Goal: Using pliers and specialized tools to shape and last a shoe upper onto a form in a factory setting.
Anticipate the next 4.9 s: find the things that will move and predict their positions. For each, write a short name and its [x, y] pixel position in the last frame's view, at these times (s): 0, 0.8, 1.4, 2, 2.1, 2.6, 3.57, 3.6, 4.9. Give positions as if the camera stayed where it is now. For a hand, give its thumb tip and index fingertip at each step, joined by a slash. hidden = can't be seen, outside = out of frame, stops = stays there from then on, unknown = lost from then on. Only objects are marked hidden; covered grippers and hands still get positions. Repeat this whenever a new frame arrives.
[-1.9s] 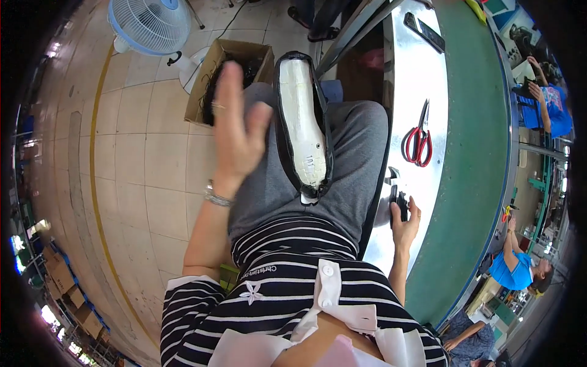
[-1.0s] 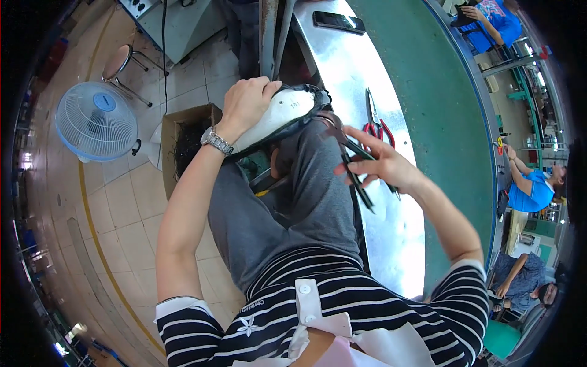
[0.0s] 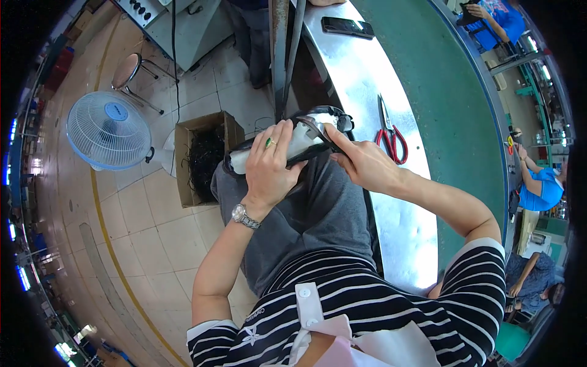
black ankle boot on a yellow-green last: [292, 140] [284, 138] [284, 138] [283, 138] [284, 138] [280, 138] [282, 135] [281, 134] [267, 152]
green-handled lasting pliers: [327, 138] [345, 88] [341, 99] [331, 99] [328, 116] [313, 105] [279, 129] [277, 126] [282, 116]
left hand: [299, 161]/[289, 121] [300, 156]/[292, 122] [300, 153]/[290, 121] [302, 153]/[291, 121] [302, 152]/[291, 120] [304, 151]/[290, 125] [280, 154]/[265, 127] [281, 154]/[265, 128] [258, 173]/[236, 126]
right hand: [337, 157]/[325, 122] [335, 108]/[335, 78] [335, 119]/[331, 88] [328, 127]/[322, 88] [331, 131]/[324, 93] [320, 130]/[308, 87] [302, 143]/[280, 107] [303, 142]/[278, 105] [297, 133]/[278, 102]

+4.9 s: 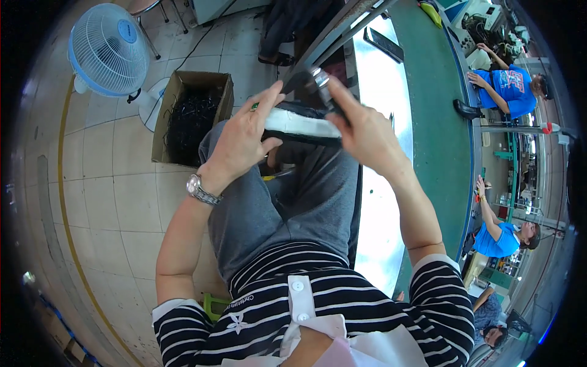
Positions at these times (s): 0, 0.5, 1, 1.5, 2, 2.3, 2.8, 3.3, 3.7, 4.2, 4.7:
black ankle boot on a yellow-green last: [295, 123] [265, 167] [278, 172] [276, 176] [275, 175] [277, 173] [272, 170] [274, 172] [273, 170] [276, 173] [271, 169]
green-handled lasting pliers: [328, 95] [294, 172] [290, 194] [282, 167] [281, 134] [283, 144] [278, 152] [271, 171] [251, 200] [271, 179] [287, 137]
left hand: [275, 142]/[281, 85] [231, 163]/[257, 153] [240, 165]/[263, 147] [268, 162]/[261, 130] [273, 162]/[263, 130] [276, 172]/[263, 134] [250, 167]/[265, 145] [274, 185]/[253, 146] [284, 212]/[275, 174] [289, 213]/[289, 195] [269, 178]/[253, 145]
right hand: [336, 116]/[330, 81] [335, 180]/[292, 159] [310, 204]/[269, 181] [313, 178]/[271, 149] [298, 146]/[269, 116] [301, 159]/[274, 124] [300, 167]/[271, 139] [297, 176]/[256, 155] [296, 197]/[245, 182] [289, 190]/[258, 161] [306, 159]/[285, 125]

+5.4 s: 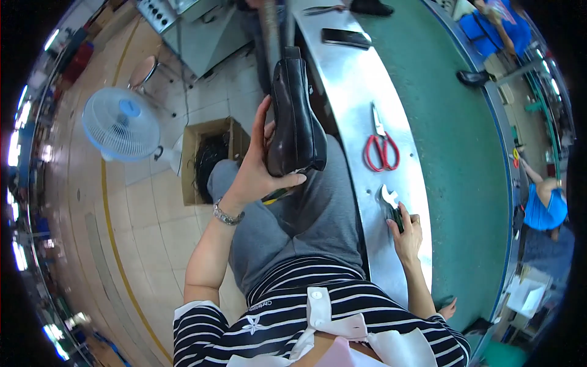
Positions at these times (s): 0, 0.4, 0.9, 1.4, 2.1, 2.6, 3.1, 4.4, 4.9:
black ankle boot on a yellow-green last: [295, 121] [379, 137] [390, 137] [396, 150] [380, 143] [376, 135] [395, 139] [393, 150] [397, 193]
left hand: [306, 182]/[267, 99] [368, 183]/[362, 100] [371, 188]/[372, 113] [379, 202]/[385, 142] [368, 179]/[365, 134] [364, 176]/[357, 145] [392, 184]/[389, 127] [383, 201]/[386, 140] [365, 228]/[358, 175]
right hand: [391, 223]/[401, 204] [384, 202]/[418, 164] [384, 186]/[417, 138] [407, 178]/[410, 130] [392, 146]/[426, 94] [363, 133]/[390, 100] [408, 112]/[406, 96] [396, 160]/[409, 113] [404, 205]/[421, 185]

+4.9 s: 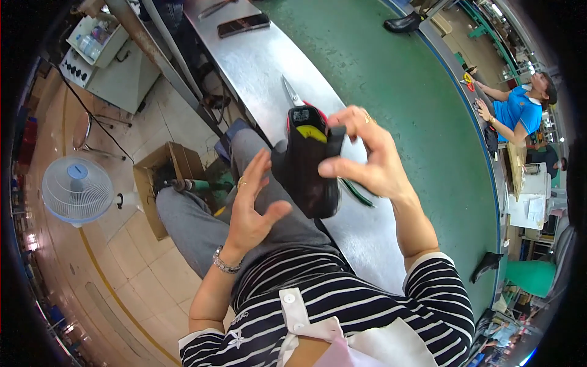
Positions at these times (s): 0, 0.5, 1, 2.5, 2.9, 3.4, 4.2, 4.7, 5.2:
black ankle boot on a yellow-green last: [309, 163] [291, 188] [293, 183] [415, 129] [450, 167] [471, 186] [461, 184] stops
left hand: [296, 211]/[272, 158] [271, 192]/[303, 193] [265, 184]/[283, 176] [243, 175]/[243, 146] [256, 174]/[262, 158] [259, 176]/[266, 163] [223, 188]/[227, 185] [201, 182]/[208, 181] [216, 180]/[220, 176]
right hand: [324, 174]/[337, 144] [309, 250]/[313, 231] [317, 171]/[300, 141] [424, 136]/[425, 143] [428, 183]/[429, 196] [414, 178]/[423, 181] [233, 175]/[233, 166] [234, 175]/[235, 167] [236, 182]/[234, 174]

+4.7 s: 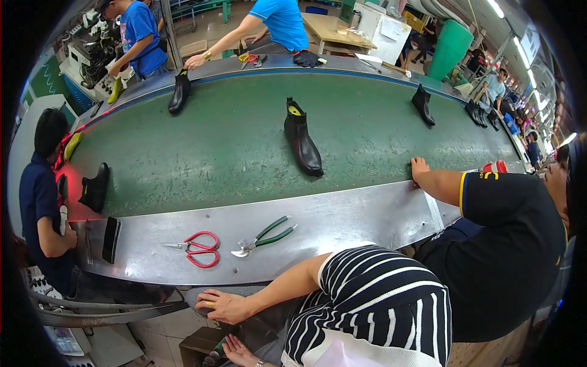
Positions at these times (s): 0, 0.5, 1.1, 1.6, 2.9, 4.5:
left hand: [221, 343]/[224, 337] [224, 331]/[224, 326] [234, 313]/[232, 312] [231, 324]/[231, 322] [232, 328]/[228, 326] [239, 327]/[234, 329]
right hand: [220, 322]/[214, 318] [226, 323]/[218, 322] [243, 327]/[235, 328] [246, 335]/[234, 335] [238, 335]/[230, 335] [229, 343]/[227, 339]

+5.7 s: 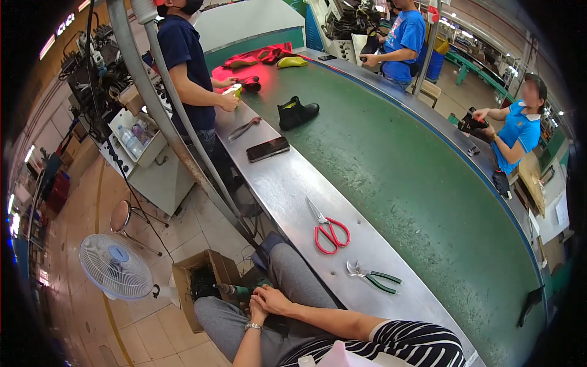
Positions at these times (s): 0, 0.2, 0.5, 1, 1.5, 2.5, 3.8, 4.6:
black leather boot upper: [297, 114] [297, 114] [297, 114] [297, 114] [297, 114] [297, 114] [297, 114] [353, 166]
left hand: [269, 296]/[264, 294] [270, 295]/[264, 294] [267, 296]/[263, 294] [264, 299]/[261, 292] [259, 293]/[257, 287] [305, 267]/[307, 265] [284, 310]/[283, 314] [271, 282]/[270, 278]
right hand: [253, 297]/[255, 293] [253, 296]/[256, 292] [251, 297]/[254, 292] [247, 298]/[251, 293] [251, 298]/[255, 296] [337, 273]/[344, 263] [292, 124]/[295, 116] [352, 115]/[352, 128]

